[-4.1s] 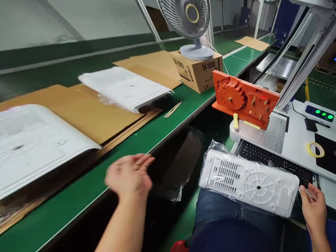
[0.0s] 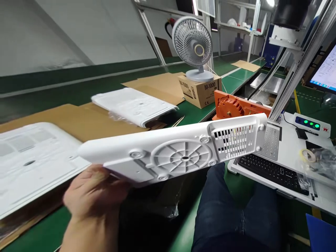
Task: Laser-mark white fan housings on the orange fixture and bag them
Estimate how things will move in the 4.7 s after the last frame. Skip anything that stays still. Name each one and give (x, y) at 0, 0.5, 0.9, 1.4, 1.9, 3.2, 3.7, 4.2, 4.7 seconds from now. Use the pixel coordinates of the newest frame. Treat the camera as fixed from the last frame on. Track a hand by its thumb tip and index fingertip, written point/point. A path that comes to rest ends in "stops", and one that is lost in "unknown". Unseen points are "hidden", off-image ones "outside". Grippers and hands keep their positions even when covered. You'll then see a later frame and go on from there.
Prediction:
white plastic fan housing: hidden (212, 151) (229, 141) (240, 119) (243, 115) (241, 112) (239, 112) (241, 112) (243, 112)
clear plastic bag: hidden (293, 181) (287, 175) (279, 159) (277, 156) (275, 153) (276, 152) (280, 154) (279, 154)

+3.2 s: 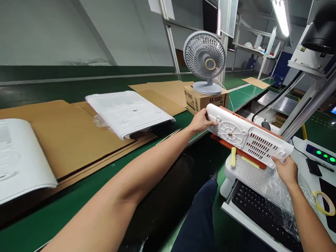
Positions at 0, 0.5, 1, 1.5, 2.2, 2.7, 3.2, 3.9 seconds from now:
white plastic fan housing: (248, 138) (245, 137) (248, 138) (250, 139) (251, 147) stops
clear plastic bag: (286, 200) (288, 197) (292, 201) (291, 201) outside outside outside outside
right hand: (273, 156)/(278, 156) (273, 158)/(278, 157) (274, 160)/(280, 157) (276, 159)/(279, 156) outside/(312, 250) outside (292, 248)/(291, 239) (290, 243)/(289, 241)

